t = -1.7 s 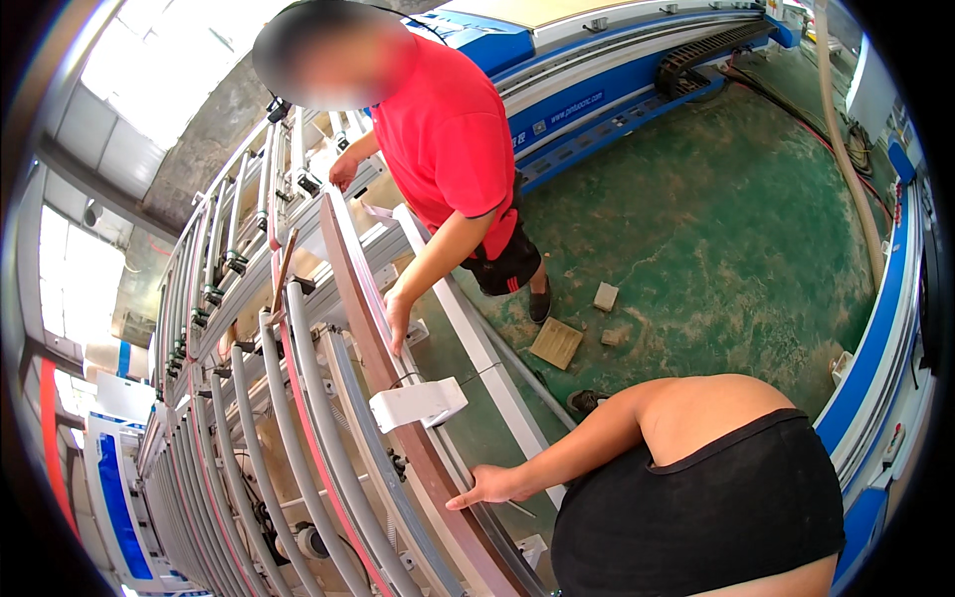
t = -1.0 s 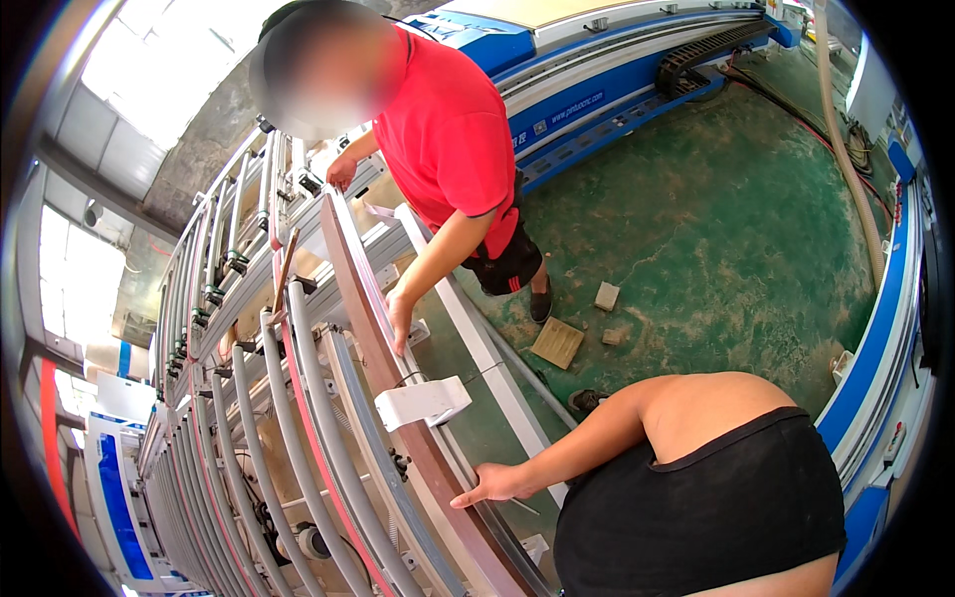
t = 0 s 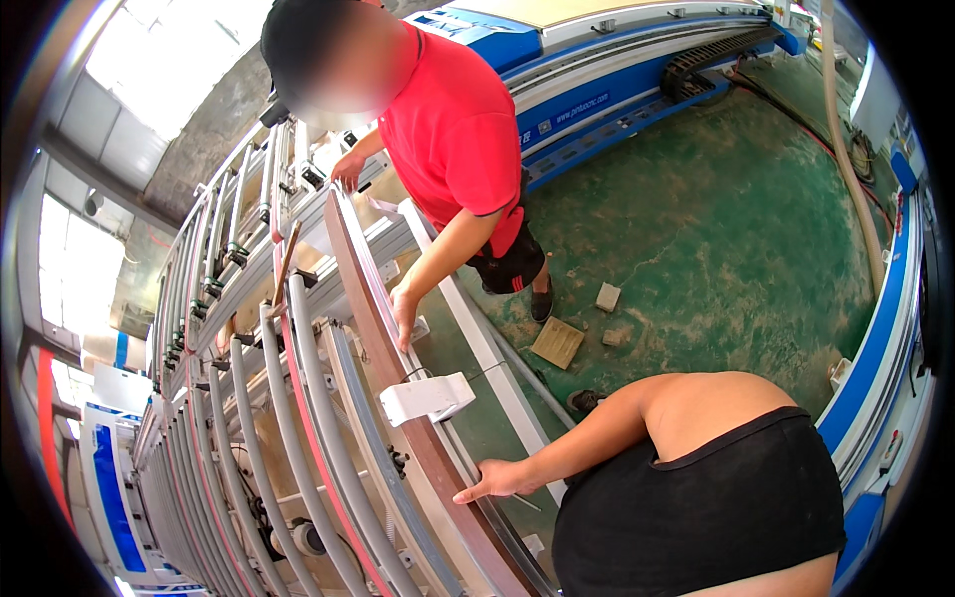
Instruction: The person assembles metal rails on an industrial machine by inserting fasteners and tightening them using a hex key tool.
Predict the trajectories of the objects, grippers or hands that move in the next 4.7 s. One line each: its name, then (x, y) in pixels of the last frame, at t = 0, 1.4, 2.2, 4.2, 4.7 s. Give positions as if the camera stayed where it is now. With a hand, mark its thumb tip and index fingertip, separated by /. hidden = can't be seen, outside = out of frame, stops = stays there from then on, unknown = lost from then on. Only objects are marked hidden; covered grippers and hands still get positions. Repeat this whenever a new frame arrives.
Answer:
long aluminum rail with brown strip and white bracket: (413, 403) (417, 402) (429, 400) (494, 498) (482, 456)
silver hex key: (527, 503) (531, 499) (536, 491) (551, 471) (576, 447)
right hand: (453, 503)/(467, 487) (461, 500)/(473, 480) (467, 488)/(482, 468) (483, 468)/(504, 460) (488, 470)/(513, 466)

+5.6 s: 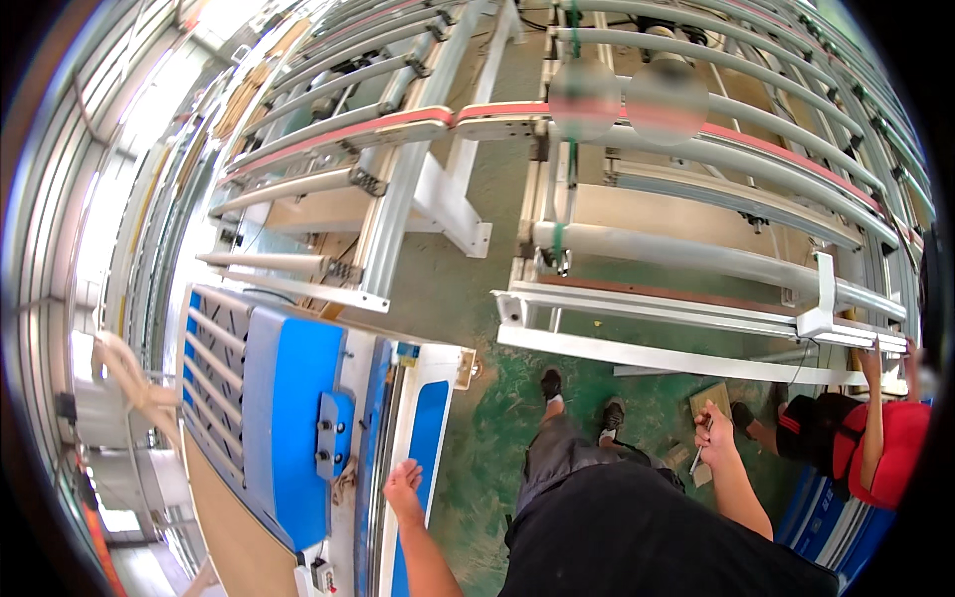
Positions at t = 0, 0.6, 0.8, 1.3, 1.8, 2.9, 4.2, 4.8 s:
silver hex key: (700, 445) (605, 456) (574, 476) (560, 497) (564, 511) (535, 428) (763, 470) (777, 466)
left hand: (397, 464)/(409, 460) (387, 424)/(378, 416) (386, 420)/(380, 414) (383, 401)/(377, 397) (368, 353)/(364, 342) (508, 423)/(521, 412) (518, 458)/(525, 452) (490, 493)/(503, 486)
right hand: (709, 399)/(703, 410) (607, 422)/(607, 428) (572, 448)/(571, 451) (561, 469)/(561, 470) (566, 485)/(567, 485) (514, 427)/(509, 416) (799, 454)/(794, 449) (814, 452)/(807, 451)

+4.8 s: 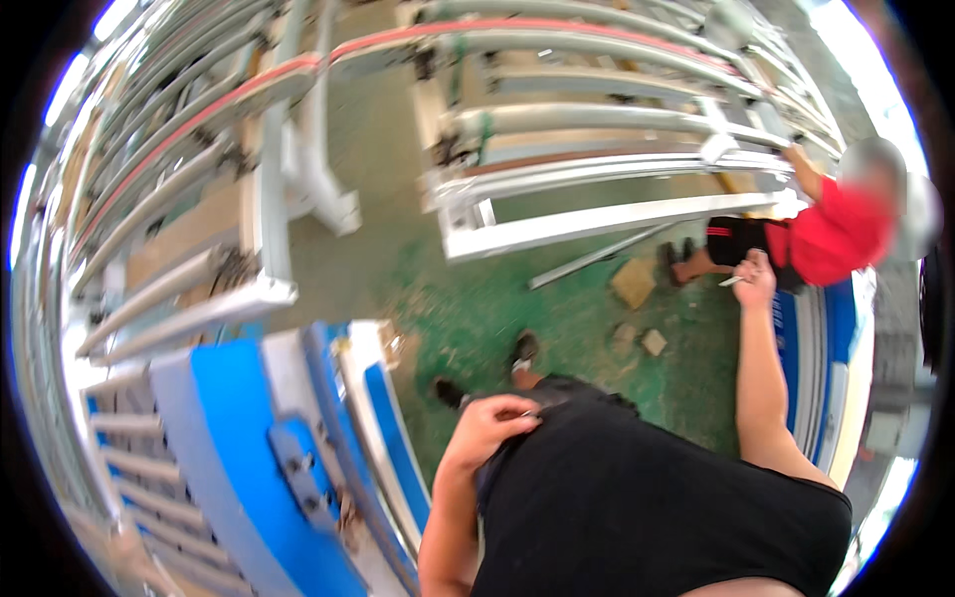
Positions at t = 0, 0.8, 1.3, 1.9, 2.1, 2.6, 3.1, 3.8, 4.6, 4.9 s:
long aluminum rail with brown strip and white bracket: (634, 164) (634, 164) (634, 164) (634, 164) (634, 164) (587, 167) (575, 162) (563, 160) (571, 155) (567, 145)
silver hex key: (737, 278) (724, 301) (673, 332) (578, 258) (542, 230) (524, 219) (517, 213) (515, 209) (528, 203) (529, 189)
left hand: (532, 422)/(535, 408) (493, 399)/(496, 391) (478, 369)/(476, 361) (382, 255)/(383, 263) (383, 228)/(387, 216) (414, 239)/(428, 208) (418, 223)/(424, 193) (410, 223)/(418, 187) (417, 211)/(411, 190) (421, 209)/(413, 178)
right hand: (763, 252)/(756, 253) (748, 280)/(746, 280) (686, 311)/(685, 308) (575, 225)/(564, 237) (531, 192)/(530, 209) (524, 180)/(522, 200) (527, 169)/(521, 192) (525, 164)/(513, 183) (531, 156)/(516, 181) (535, 140)/(517, 167)

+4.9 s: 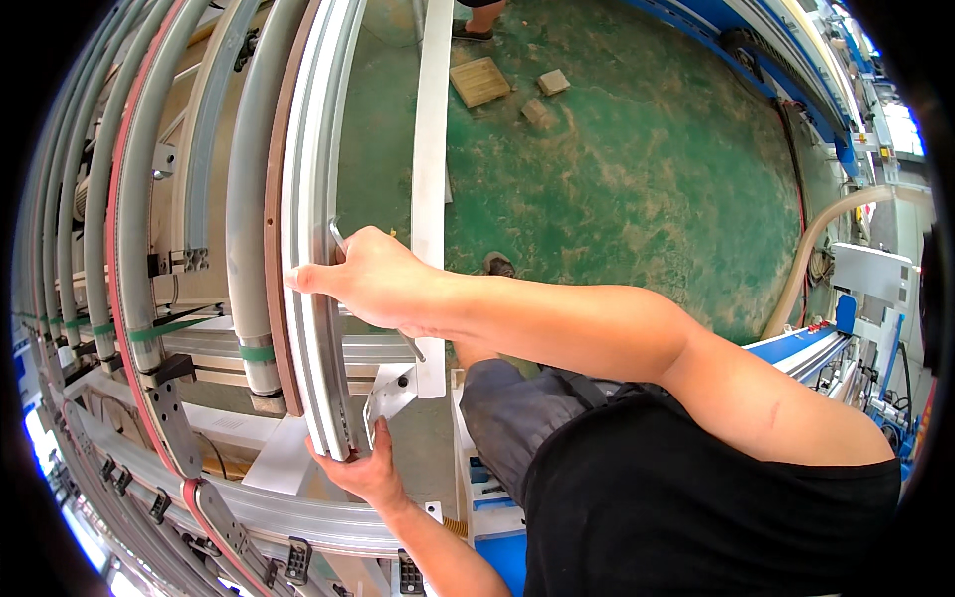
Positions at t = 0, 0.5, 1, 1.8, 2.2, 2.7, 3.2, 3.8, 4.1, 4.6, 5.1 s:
long aluminum rail with brown strip and white bracket: (306, 201) (318, 198) (316, 186) (312, 181) (310, 183) (320, 225) (325, 246) (327, 249) (327, 245) (327, 240) (327, 236)
silver hex key: (378, 293) (390, 294) (381, 287) (371, 394) (367, 387) (388, 378) (402, 387) (398, 394) (396, 388) stops
left hand: (376, 417)/(331, 418) (370, 420)/(347, 422) (363, 423)/(338, 429) (355, 425)/(334, 423) (354, 422)/(337, 423) (365, 420)/(348, 432) (379, 419)/(352, 422) stops
right hand: (294, 273)/(334, 298) (320, 287)/(333, 299) (354, 295)/(366, 309) (378, 437)/(381, 412) (371, 430)/(376, 408) (377, 423)/(383, 406) (385, 422)/(392, 403) (391, 416)/(401, 401) (385, 410)/(401, 403) (386, 415)/(397, 404) (378, 421)/(394, 412)

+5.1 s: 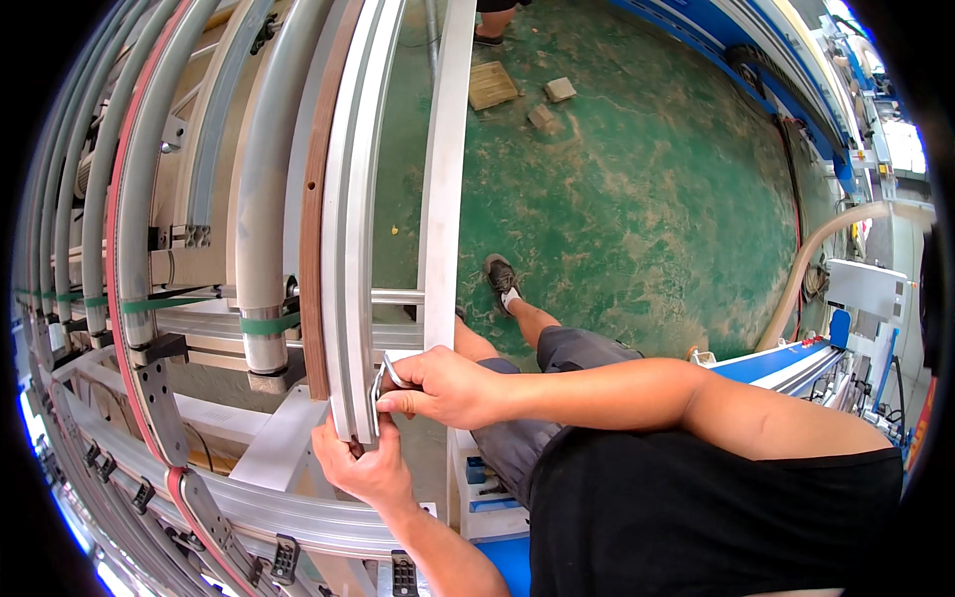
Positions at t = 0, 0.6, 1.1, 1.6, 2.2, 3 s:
long aluminum rail with brown strip and white bracket: (343, 209) (342, 203) (340, 200) (341, 200) (339, 194) (334, 162)

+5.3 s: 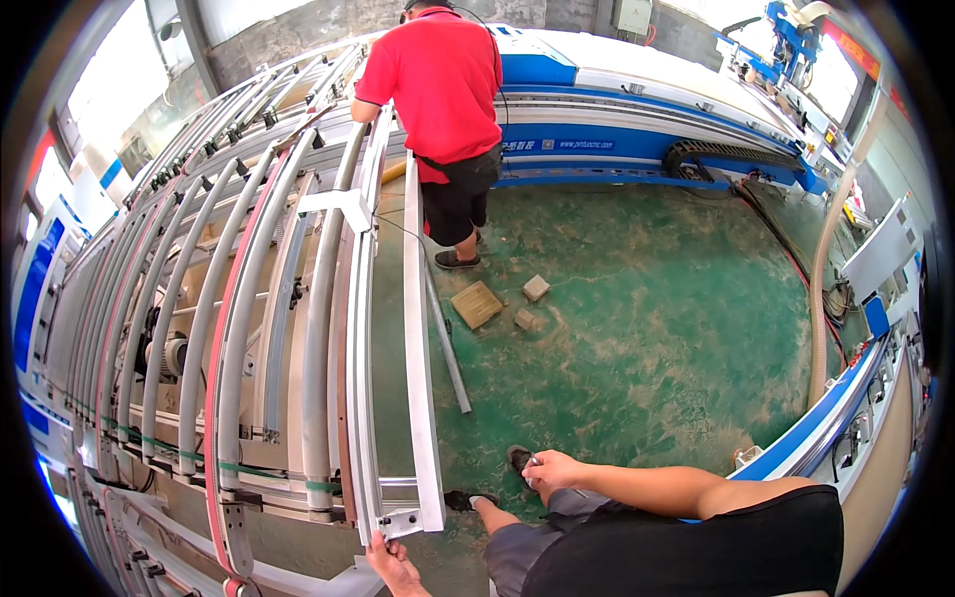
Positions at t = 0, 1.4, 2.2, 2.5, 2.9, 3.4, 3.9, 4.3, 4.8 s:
long aluminum rail with brown strip and white bracket: (357, 328) (357, 328) (357, 329) (366, 369) stops
silver hex key: (530, 469) (533, 470) (532, 469) (534, 465) (474, 526) (462, 550) (451, 530) (408, 524) (400, 530)
left hand: (372, 533)/(379, 534) (360, 539)/(381, 538) (360, 543)/(379, 541) (388, 560)/(391, 551) (448, 553)/(447, 547) (453, 555)/(458, 544) (345, 540)/(367, 538) (343, 541)/(358, 525) (347, 539)/(371, 527)
right hand: (524, 472)/(528, 477) (528, 473)/(533, 476) (528, 472)/(534, 475) (528, 474)/(532, 475) (485, 541)/(469, 528) (473, 558)/(463, 551) (449, 556)/(443, 543) (403, 549)/(402, 536) (393, 549)/(393, 542)

